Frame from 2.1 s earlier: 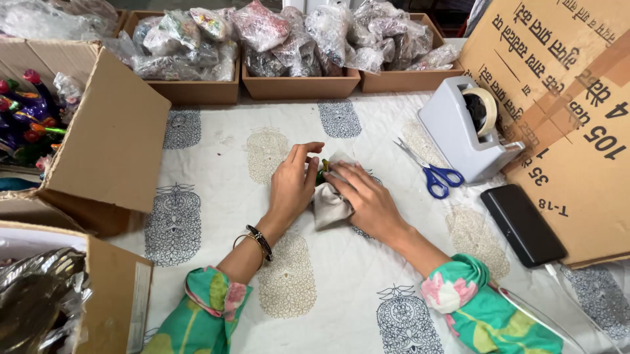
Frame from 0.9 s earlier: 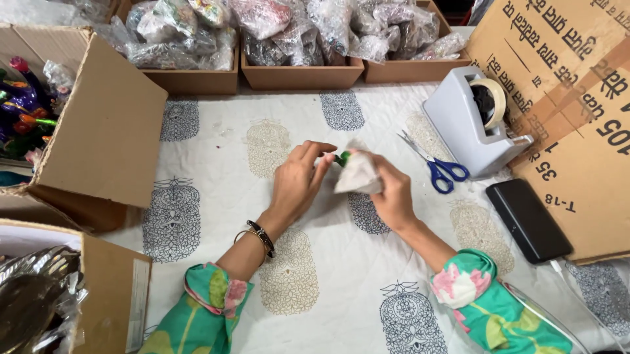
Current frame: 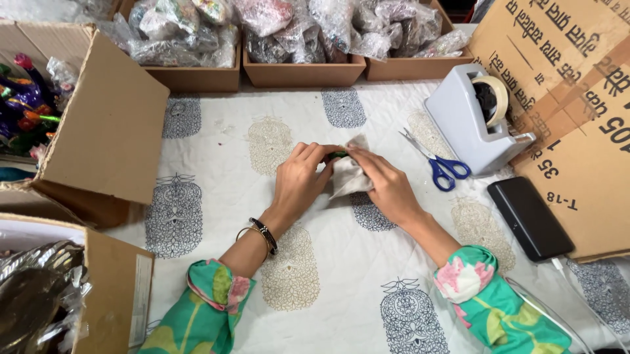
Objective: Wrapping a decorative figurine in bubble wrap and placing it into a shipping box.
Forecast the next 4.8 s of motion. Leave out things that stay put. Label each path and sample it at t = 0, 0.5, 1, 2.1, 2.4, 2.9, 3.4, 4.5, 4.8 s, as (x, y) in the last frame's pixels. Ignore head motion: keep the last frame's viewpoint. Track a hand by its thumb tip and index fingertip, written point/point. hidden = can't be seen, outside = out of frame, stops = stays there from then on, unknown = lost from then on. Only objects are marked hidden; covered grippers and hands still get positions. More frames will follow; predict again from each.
green painted elephant figurine: (338, 156) (347, 169) (350, 169) (341, 152) (354, 154) (335, 167) (357, 172) (344, 163) (343, 155)
white wiping cloth: (349, 173) (375, 156) (354, 162) (360, 159) (373, 161) (350, 182) (381, 164) (352, 163) (366, 162)
left hand: (333, 165)/(338, 149) (353, 186)/(337, 150) (346, 187)/(339, 150) (346, 167)/(334, 138) (347, 172)/(335, 142) (329, 159)/(329, 150) (354, 181)/(336, 140) (342, 178)/(337, 140) (345, 175)/(333, 129)
right hand: (372, 180)/(352, 149) (380, 165)/(396, 136) (368, 159)/(361, 146) (353, 172)/(354, 147) (366, 154)/(362, 148) (334, 204)/(339, 155) (368, 161)/(366, 153) (344, 191)/(339, 161) (355, 172)/(354, 148)

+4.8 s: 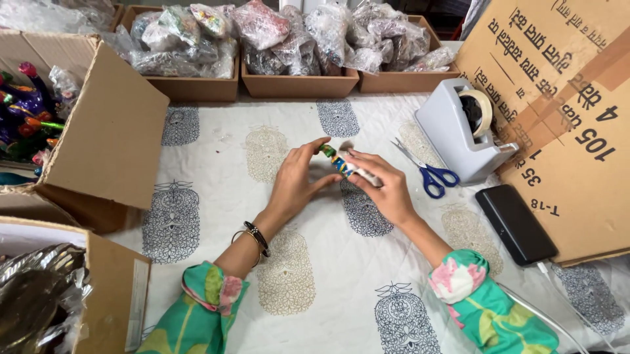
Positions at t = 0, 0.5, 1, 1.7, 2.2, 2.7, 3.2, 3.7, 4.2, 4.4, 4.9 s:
green painted elephant figurine: (339, 163) (348, 170) (338, 166) (354, 183) (334, 180) (354, 169) (340, 170) (345, 173) (342, 174) (341, 161) (338, 187)
white wiping cloth: (360, 170) (383, 158) (354, 168) (383, 168) (347, 170) (376, 170) (362, 173) (377, 166) (373, 172) (377, 168) (343, 170)
left hand: (341, 182)/(328, 138) (335, 178)/(330, 163) (329, 167)/(330, 155) (346, 185)/(334, 153) (330, 164)/(327, 159) (340, 173)/(333, 147) (333, 168)/(326, 140) (347, 187)/(333, 147) (345, 187)/(331, 147) (336, 177)/(327, 147) (350, 216)/(336, 174)
right hand: (350, 180)/(348, 157) (375, 161)/(376, 146) (347, 186)/(345, 158) (367, 161)/(370, 163) (338, 196)/(339, 166) (366, 161)/(358, 157) (345, 181)/(353, 156) (354, 172)/(359, 159) (352, 172)/(372, 165) (388, 163)/(377, 162) (353, 181)/(339, 156)

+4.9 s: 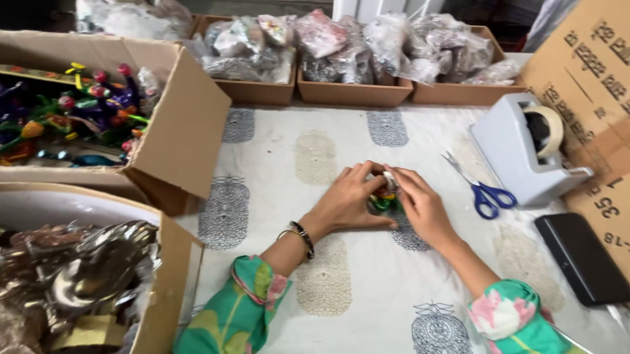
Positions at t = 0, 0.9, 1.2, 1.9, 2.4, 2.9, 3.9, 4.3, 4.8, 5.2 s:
green painted elephant figurine: (384, 197) (379, 178) (378, 172) (396, 181) (389, 189) (388, 196) (396, 187) (396, 190) (401, 192) (399, 178)
white wiping cloth: (391, 181) (406, 193) (398, 185) (432, 177) (425, 183) (406, 195) (436, 178) (418, 176) stops
left hand: (394, 228)/(383, 184) (379, 203)/(379, 171) (380, 199)/(382, 170) (378, 191)/(390, 168) (387, 179)/(377, 167) (396, 215)/(388, 176) (383, 204)/(389, 168) (384, 200)/(388, 171) (381, 207)/(400, 177) (389, 186)/(386, 164)
right hand: (400, 192)/(388, 166) (408, 199)/(402, 188) (402, 188)/(398, 170) (426, 175)/(425, 167) (411, 188)/(411, 177) (409, 188)/(399, 170) (430, 192)/(429, 189) (424, 191)/(415, 182) (424, 191)/(415, 179) (416, 192)/(415, 168)

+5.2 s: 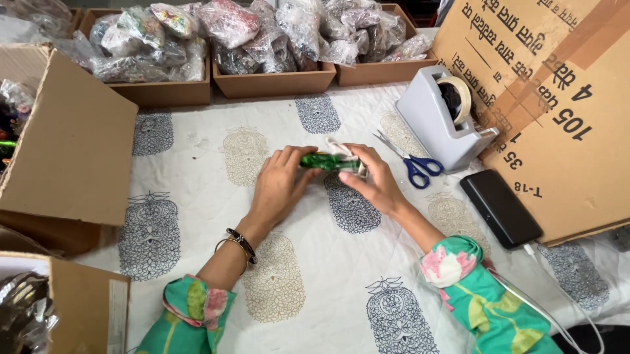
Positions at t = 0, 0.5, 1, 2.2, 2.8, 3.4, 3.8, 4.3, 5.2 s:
green painted elephant figurine: (328, 162) (322, 175) (320, 164) (313, 173) (326, 162) (311, 186) (321, 178) (332, 186) (334, 175)
white wiping cloth: (345, 157) (361, 143) (337, 164) (324, 170) (351, 162) (323, 169) (338, 171) (343, 171) (369, 166)
left hand: (319, 172)/(313, 150) (311, 163)/(298, 143) (325, 181)/(312, 148) (307, 169)/(301, 157) (329, 178)/(316, 144) (313, 170)/(307, 152) (324, 179)/(311, 155) (331, 199)/(321, 163) (334, 203)/(323, 156)
right hand: (346, 173)/(342, 150) (362, 150)/(362, 144) (341, 181)/(338, 155) (326, 200)/(318, 175) (346, 169)/(347, 154) (336, 177)/(335, 156) (346, 181)/(344, 177) (355, 169)/(344, 161) (373, 160)/(366, 155)

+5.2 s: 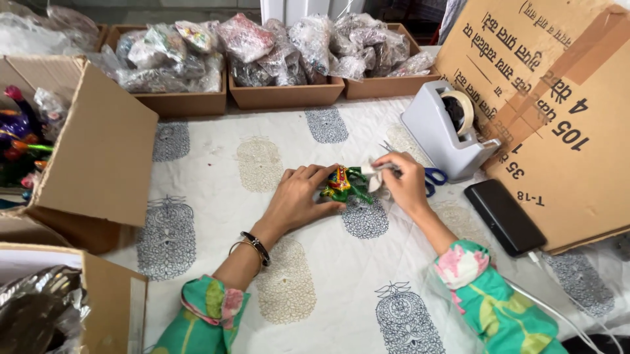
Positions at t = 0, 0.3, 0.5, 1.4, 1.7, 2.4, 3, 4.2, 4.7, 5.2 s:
green painted elephant figurine: (345, 184) (333, 176) (331, 179) (339, 188) (339, 181) (338, 184) (335, 185) (334, 181) (332, 182) (337, 184)
white wiping cloth: (377, 177) (352, 178) (351, 180) (349, 179) (347, 175) (381, 173) (344, 175) (358, 183) (357, 185) (364, 180)
left hand: (344, 211)/(334, 165) (329, 178)/(317, 167) (329, 176)/(317, 168) (335, 193)/(324, 168) (333, 186)/(324, 166) (331, 185)/(322, 172) (329, 176)/(328, 166) (337, 190)/(331, 164) (338, 193)/(332, 167) (340, 194)/(335, 170)
right hand: (381, 172)/(375, 166) (350, 185)/(349, 161) (348, 182)/(348, 169) (341, 216)/(339, 166) (345, 213)/(343, 172) (387, 156)/(382, 166) (341, 198)/(341, 179) (352, 174)/(358, 157) (349, 171)/(355, 161) (371, 159)/(365, 162)

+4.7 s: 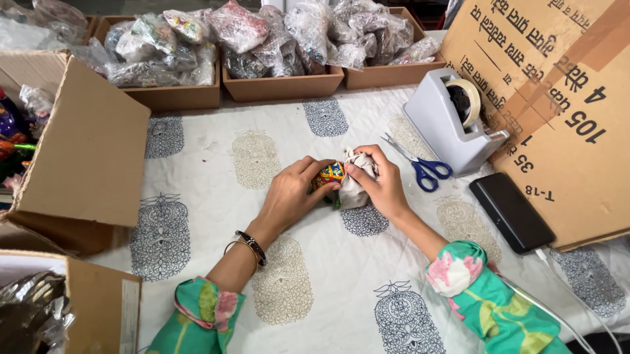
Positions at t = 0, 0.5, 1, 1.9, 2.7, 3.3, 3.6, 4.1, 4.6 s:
green painted elephant figurine: (332, 178) (336, 181) (332, 182) (330, 163) (322, 179) (316, 175) (327, 169) (330, 178) (330, 166)
white wiping cloth: (357, 180) (366, 174) (342, 170) (359, 173) (345, 176) (342, 180) (360, 169) (355, 159) (359, 169)
left hand: (337, 189)/(331, 163) (340, 191)/(334, 166) (335, 197)/(326, 167) (331, 179)/(317, 145) (313, 162)/(303, 163) (303, 158)/(301, 153) (304, 155)/(301, 161) (314, 163)/(304, 173) (309, 155)/(301, 156)
right hand: (348, 166)/(355, 155) (372, 152)/(367, 155) (336, 188)/(339, 157) (350, 171)/(360, 164) (339, 189)/(338, 166) (332, 205)/(335, 165) (352, 176)/(349, 162) (349, 175)/(356, 151) (344, 181)/(354, 169)

